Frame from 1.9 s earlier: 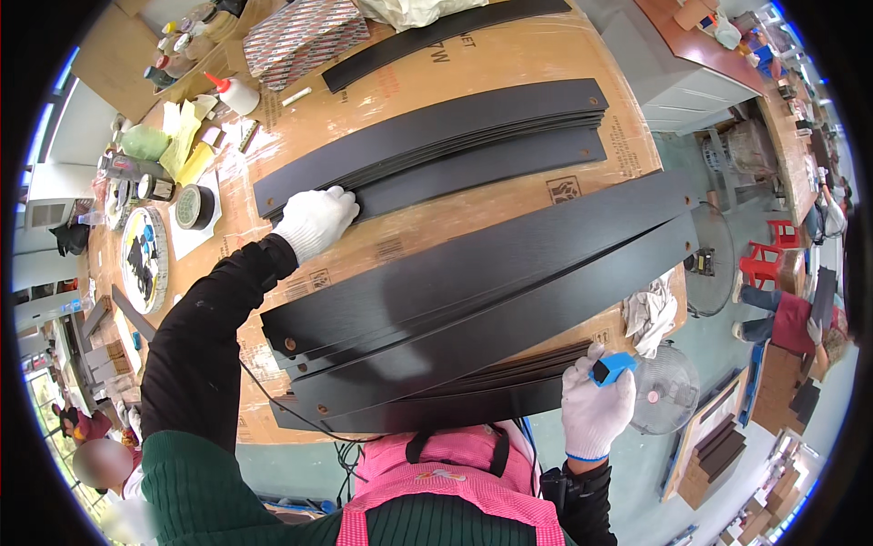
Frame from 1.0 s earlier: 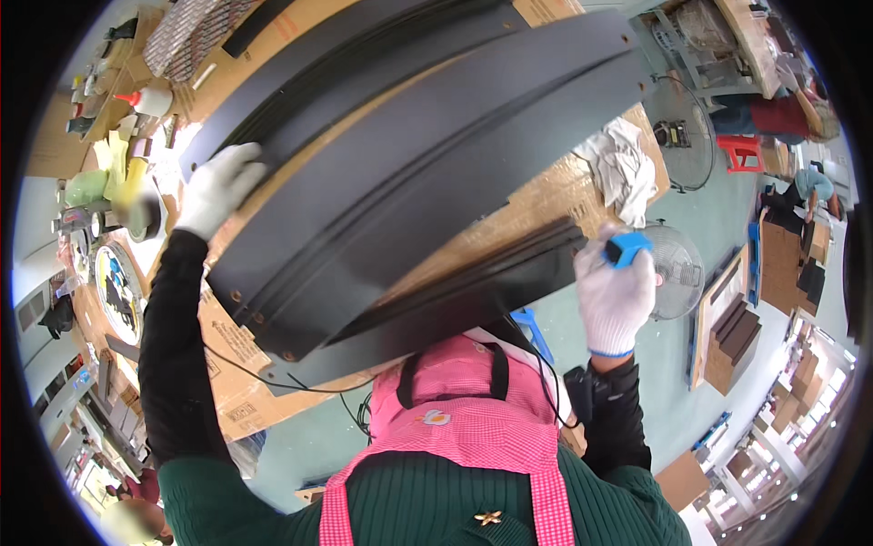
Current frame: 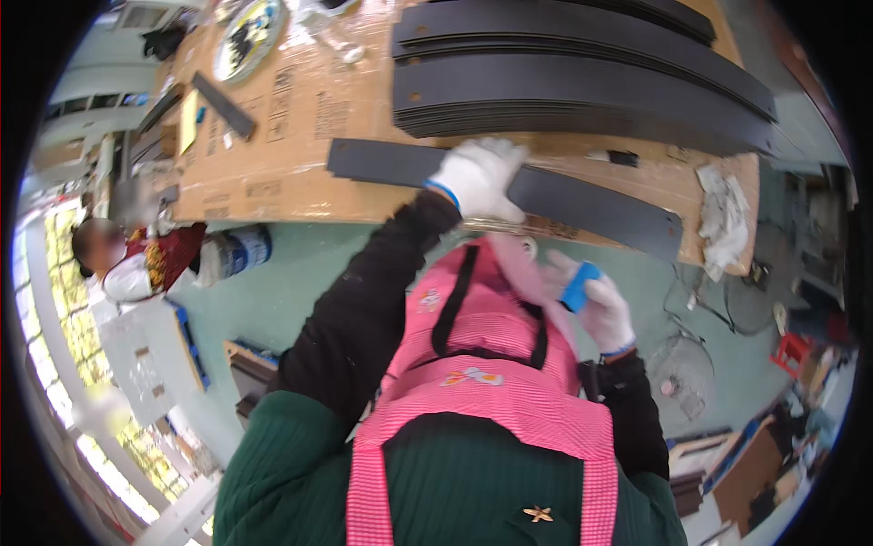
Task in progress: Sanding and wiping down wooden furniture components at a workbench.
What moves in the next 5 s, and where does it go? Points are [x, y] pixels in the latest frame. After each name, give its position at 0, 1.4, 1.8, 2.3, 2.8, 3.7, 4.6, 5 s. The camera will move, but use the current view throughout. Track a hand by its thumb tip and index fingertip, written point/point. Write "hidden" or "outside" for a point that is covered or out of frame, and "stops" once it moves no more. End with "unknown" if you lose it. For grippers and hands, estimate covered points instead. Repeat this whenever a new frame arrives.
blue sanding block: [580, 287] [595, 349] [371, 222] [407, 232] [535, 303] [606, 247] [424, 258] [442, 287]
small stack of black wooden slats: [516, 188] [647, 230] [363, 153] [416, 167] [421, 179] [407, 179] [417, 175] [417, 175]
left hand: [518, 216]/[518, 157] [545, 297]/[548, 166] [446, 206]/[417, 161] [399, 167]/[414, 163] [392, 174]/[413, 199] [386, 195]/[384, 164] [411, 167]/[396, 152] [398, 161]/[380, 145]
right hand: [592, 280]/[564, 266] [599, 371]/[599, 303] [367, 249]/[374, 207] [399, 234]/[399, 219] [556, 314]/[532, 291] [622, 257]/[610, 236] [427, 263]/[428, 238] [452, 307]/[451, 272]

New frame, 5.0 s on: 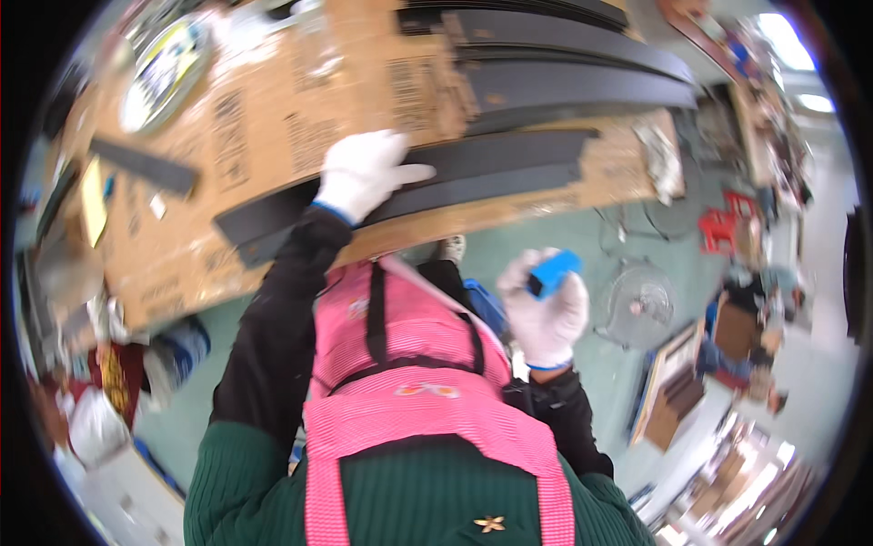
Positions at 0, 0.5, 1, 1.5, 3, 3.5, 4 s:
blue sanding block: [554, 272] [574, 290] [588, 259] [613, 203] [682, 163] [692, 136] [715, 163]
long black wooden slat: [402, 167] [418, 163] [431, 204] [476, 250] [526, 250] [500, 252] [489, 207]
left hand: [430, 173]/[393, 161] [400, 185]/[383, 151] [415, 222]/[409, 201] [457, 281]/[463, 258] [514, 275]/[512, 246] [505, 280]/[503, 234] [473, 251]/[480, 206]
right hand: [577, 281]/[553, 256] [595, 302]/[574, 276] [613, 268]/[588, 243] [635, 214]/[609, 182] [691, 181]/[669, 146] [675, 129]/[663, 120] [726, 179]/[708, 146]

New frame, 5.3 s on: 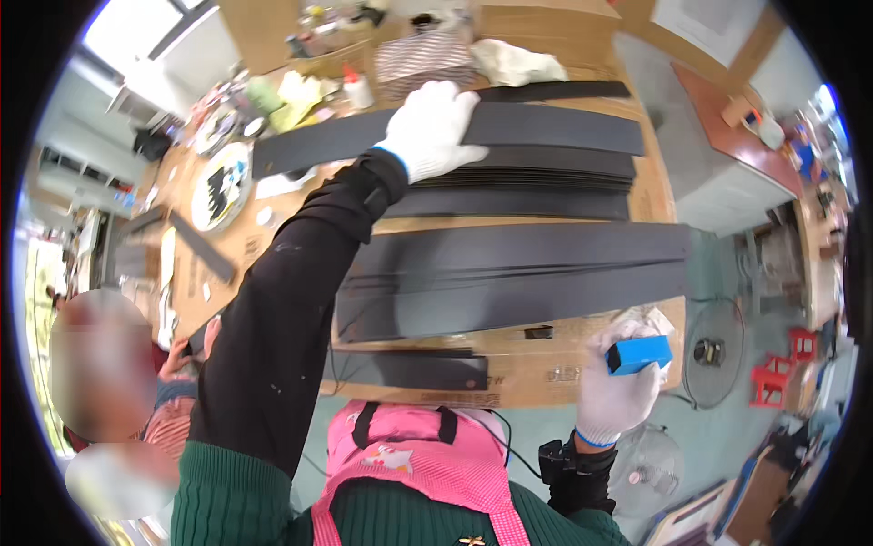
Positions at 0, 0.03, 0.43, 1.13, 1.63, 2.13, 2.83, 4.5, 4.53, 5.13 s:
blue sanding block: [638, 355] [642, 355] [655, 354] [650, 353] [617, 339] [476, 430] [560, 456] [373, 356] [370, 357] [352, 357]
small stack of black wooden slats: [362, 369] [362, 369] [362, 369] [362, 369] [362, 369] [363, 352] [417, 363] [456, 356] [453, 357] [464, 346]
long black wooden slat: [457, 127] [462, 129] [493, 190] [499, 192] [467, 198] [467, 198] hidden hidden hidden hidden
left hand: [479, 150]/[475, 98] [482, 156]/[478, 106] [494, 212]/[490, 176] [505, 199]/[502, 201] [406, 446]/[397, 430] [309, 368]/[306, 333] [355, 377]/[355, 352] [485, 376]/[485, 353] [485, 378]/[484, 354] [484, 377]/[466, 350]
right hand: [656, 374]/[642, 331] [659, 373]/[645, 333] [673, 369]/[657, 338] [666, 364]/[651, 342] [628, 349]/[618, 325] [484, 444]/[479, 413] [580, 465]/[562, 445] [376, 370]/[372, 350] [373, 371]/[369, 351] [357, 373]/[354, 358]

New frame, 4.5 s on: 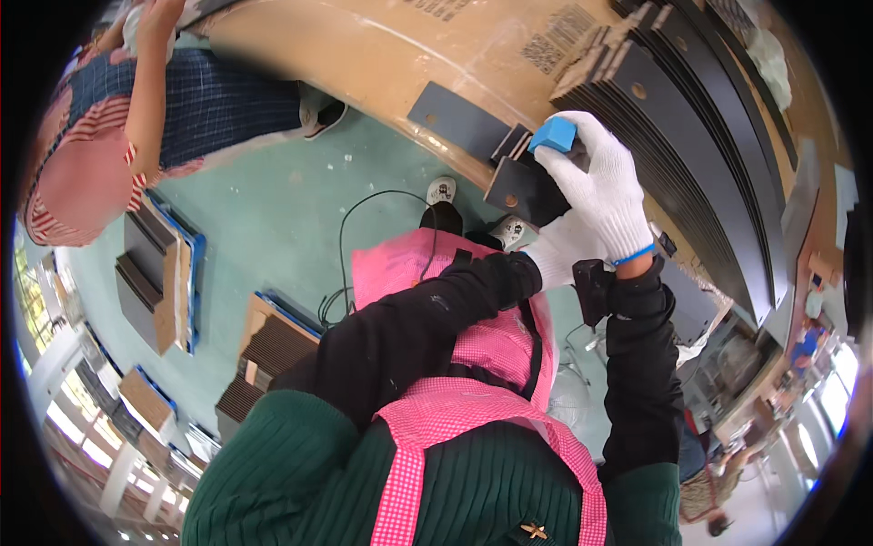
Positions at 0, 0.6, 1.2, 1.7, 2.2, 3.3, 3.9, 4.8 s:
blue sanding block: [552, 135] [521, 115] [659, 253] [614, 350] [630, 363] [671, 333] [711, 364] [720, 431]
small stack of black wooden slats: [552, 194] [573, 192] [567, 200] [614, 251] [623, 245] stops
long black wooden slat: hidden hidden hidden hidden [610, 251] [622, 216] [615, 260] [736, 121]
left hand: [608, 250]/[622, 226] [619, 252]/[622, 211] [607, 260]/[624, 218] [546, 223]/[594, 179] [578, 238]/[609, 211] [632, 236]/[620, 204] [605, 268]/[610, 257] [728, 133]/[736, 103]
right hand: [544, 155]/[553, 127] [515, 141]/[518, 118] [655, 259]/[658, 230] [609, 355]/[619, 340] [631, 364]/[634, 354] [675, 341]/[674, 329] [713, 379]/[717, 356] [719, 444]/[725, 422]

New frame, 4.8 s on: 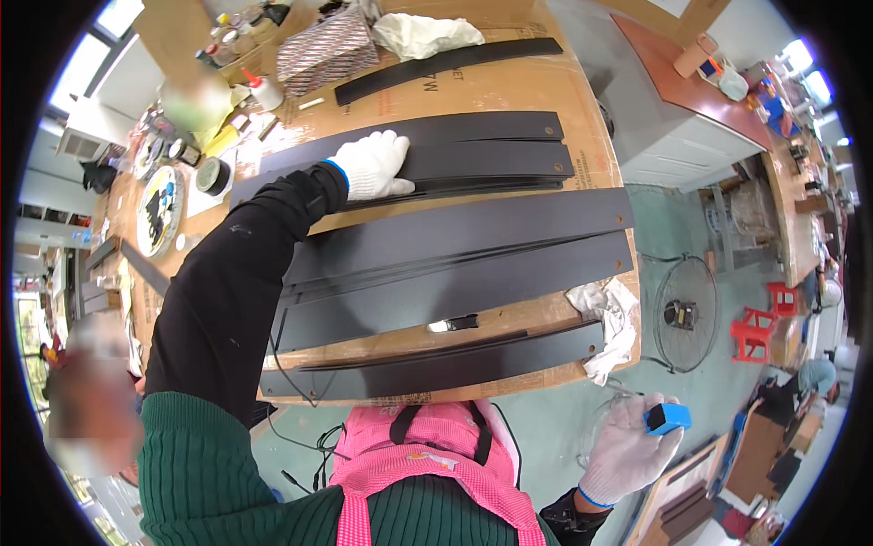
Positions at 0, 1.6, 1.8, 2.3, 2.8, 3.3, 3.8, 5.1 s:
blue sanding block: [667, 418] [565, 324] [633, 297] [637, 311] [479, 380] [404, 409] [462, 430] [280, 366]
small stack of black wooden slats: [436, 371] [442, 350] [439, 348] [441, 351] [401, 367] [355, 378] stops
long black wooden slat: hidden hidden hidden hidden hidden [394, 363] [407, 348] [402, 317]
crumpled white rag: [608, 322] [608, 322] [603, 323] [603, 289] [590, 341] [590, 341] [590, 341] hidden
left hand: [409, 187]/[393, 152] [390, 382]/[385, 345] [384, 383]/[379, 343] [398, 382]/[396, 346] [425, 376]/[415, 341] [427, 376]/[416, 363] [429, 347]/[414, 342] [459, 338]/[434, 308]
right hand: [678, 432]/[672, 398] [575, 317]/[569, 321] [639, 296]/[631, 293] [642, 314]/[631, 295] [488, 388]/[474, 371] [405, 417]/[405, 389] [471, 442]/[466, 423] [286, 365]/[274, 360]

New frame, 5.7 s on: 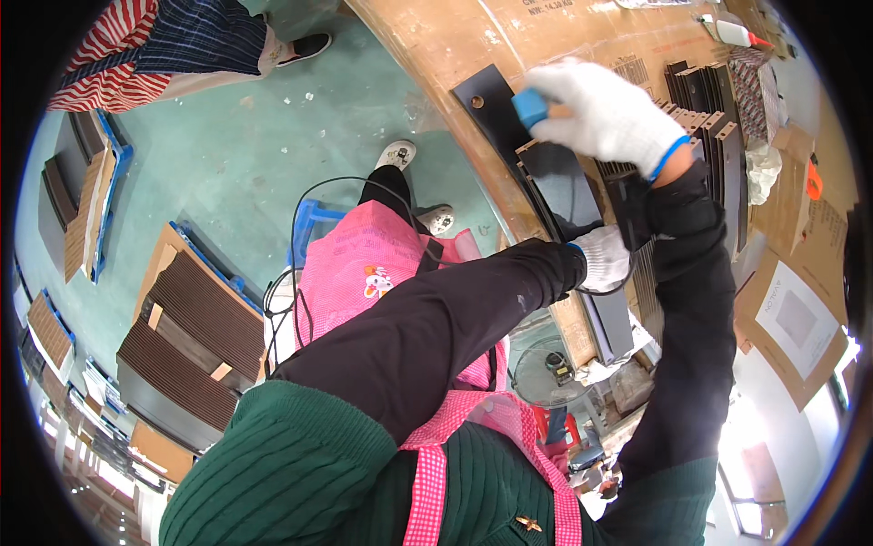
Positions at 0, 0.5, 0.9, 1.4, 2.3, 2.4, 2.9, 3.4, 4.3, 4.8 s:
blue sanding block: [532, 108] [565, 91] [569, 85] [580, 67] [539, 170] [526, 165] [567, 204] [634, 327] [581, 380] [625, 346]
long black wooden slat: [576, 212] [575, 209] [575, 210] [576, 208] [566, 227] [567, 223] [581, 209] [582, 233] [581, 275] [571, 264]
left hand: [615, 278]/[620, 257] [610, 279]/[608, 264] [608, 279]/[613, 260] [601, 287]/[601, 264] [587, 273]/[587, 263] [612, 272]/[612, 261] [623, 272]/[620, 255] [606, 282]/[595, 261] [578, 247]/[591, 222] [569, 235]/[582, 210]
right hand: [542, 126]/[535, 98] [571, 110]/[569, 85] [568, 100]/[572, 76] [579, 81]/[582, 57] [548, 183]/[540, 152] [534, 171]/[525, 143] [571, 217]/[564, 185] [645, 345]/[634, 309] [584, 384]/[585, 375] [626, 349]/[618, 343]

